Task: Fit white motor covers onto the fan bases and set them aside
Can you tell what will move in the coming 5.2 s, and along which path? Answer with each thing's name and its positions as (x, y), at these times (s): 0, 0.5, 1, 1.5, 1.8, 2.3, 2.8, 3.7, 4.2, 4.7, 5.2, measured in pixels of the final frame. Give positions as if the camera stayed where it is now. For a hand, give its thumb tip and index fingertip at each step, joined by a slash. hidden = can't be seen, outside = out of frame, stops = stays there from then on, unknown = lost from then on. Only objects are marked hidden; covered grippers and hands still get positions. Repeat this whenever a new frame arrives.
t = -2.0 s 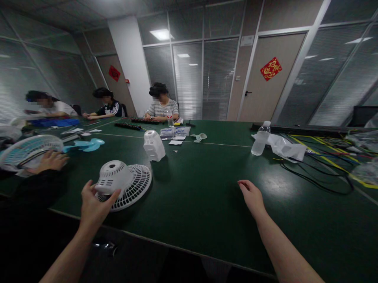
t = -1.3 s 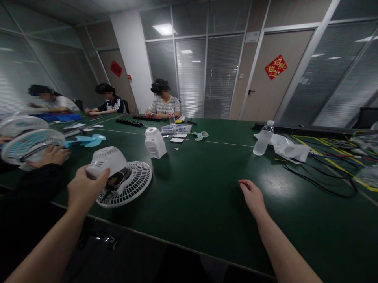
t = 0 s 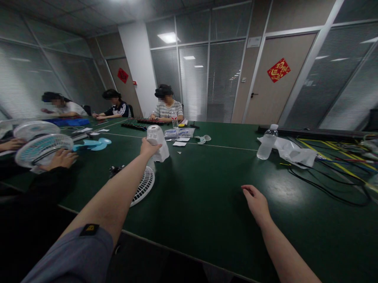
white vented motor cover: (154, 136) (156, 137) (194, 140) (224, 140) stops
stack of white motor covers: (162, 151) (164, 153) (200, 156) (225, 155) (226, 155) (226, 159) stops
white round fan grille base with motor: (141, 185) (141, 185) (141, 185) (141, 185) (141, 185) (141, 185) (141, 185) (128, 189) (151, 195) (218, 207) (226, 205)
left hand: (161, 146)/(147, 138) (160, 149)/(156, 148) (200, 156)/(190, 153) (231, 157)/(217, 154) (232, 160)/(216, 154) (200, 178)/(198, 169) (108, 188)/(99, 180) (128, 192)/(113, 187) (150, 199)/(136, 190) (217, 214)/(204, 194) (232, 228)/(217, 199)

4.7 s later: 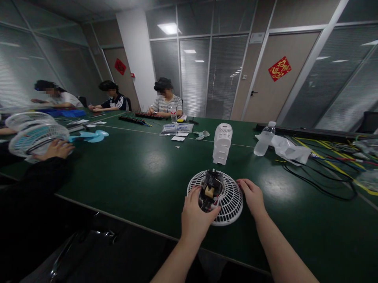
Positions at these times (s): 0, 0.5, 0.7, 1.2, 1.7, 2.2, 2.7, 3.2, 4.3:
white vented motor cover: (223, 134) (223, 134) (223, 134) (223, 134) (223, 134) (224, 134) (224, 133) (222, 124) (225, 186)
white round fan grille base with motor: (214, 197) (223, 196) (222, 197) (222, 200) stops
left hand: (213, 204)/(202, 186) (227, 217)/(214, 190) (223, 218)/(213, 192) (212, 222)/(215, 201) (210, 165)/(209, 156) (233, 145)/(217, 135) (229, 144)/(218, 136) (226, 136)/(214, 128) (229, 206)/(213, 187)

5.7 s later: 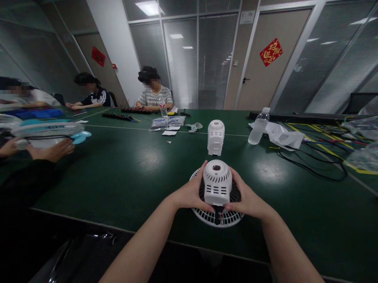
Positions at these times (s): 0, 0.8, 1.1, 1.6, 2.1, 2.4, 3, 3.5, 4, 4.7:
left hand: (211, 213)/(206, 160) (216, 208)/(204, 160) (216, 210)/(206, 162) (216, 208)/(207, 162) (218, 207)/(206, 161) (217, 209)/(209, 163) (213, 210)/(209, 163) stops

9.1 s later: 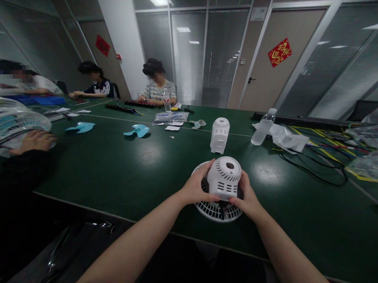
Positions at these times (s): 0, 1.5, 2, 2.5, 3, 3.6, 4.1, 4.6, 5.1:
right hand: (229, 197)/(234, 166) (225, 200)/(232, 166) (226, 200)/(233, 164) (226, 200)/(233, 164) (227, 200)/(234, 165) (227, 201)/(233, 166) (223, 201)/(236, 164) stops

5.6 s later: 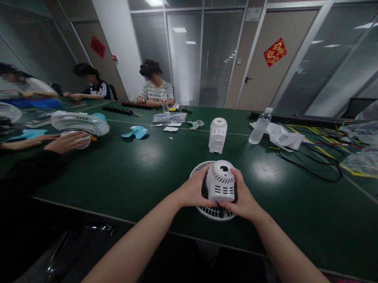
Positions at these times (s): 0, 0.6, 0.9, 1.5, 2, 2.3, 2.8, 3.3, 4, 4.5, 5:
white vented motor cover: (221, 181) (220, 180) (220, 180) (221, 181) (221, 182) (221, 181) (221, 180) (218, 180) (143, 166) (107, 163) (109, 165)
white round fan grille base with motor: (217, 197) (217, 197) (217, 197) (217, 197) (217, 193) (218, 194) (219, 193) (220, 194) (155, 178) (120, 172) (122, 174)
left hand: (217, 208)/(216, 163) (216, 205)/(213, 163) (215, 205)/(213, 163) (205, 188)/(200, 163) (223, 208)/(206, 184) (223, 204)/(207, 182) (224, 204)/(205, 178) (222, 200)/(201, 176) (151, 182)/(124, 169) (117, 176)/(90, 168) (119, 178)/(88, 166)
right hand: (219, 202)/(229, 168) (222, 201)/(228, 169) (222, 200)/(227, 169) (253, 175)/(250, 165) (242, 177)/(238, 175) (242, 178)/(237, 174) (244, 181)/(239, 176) stops

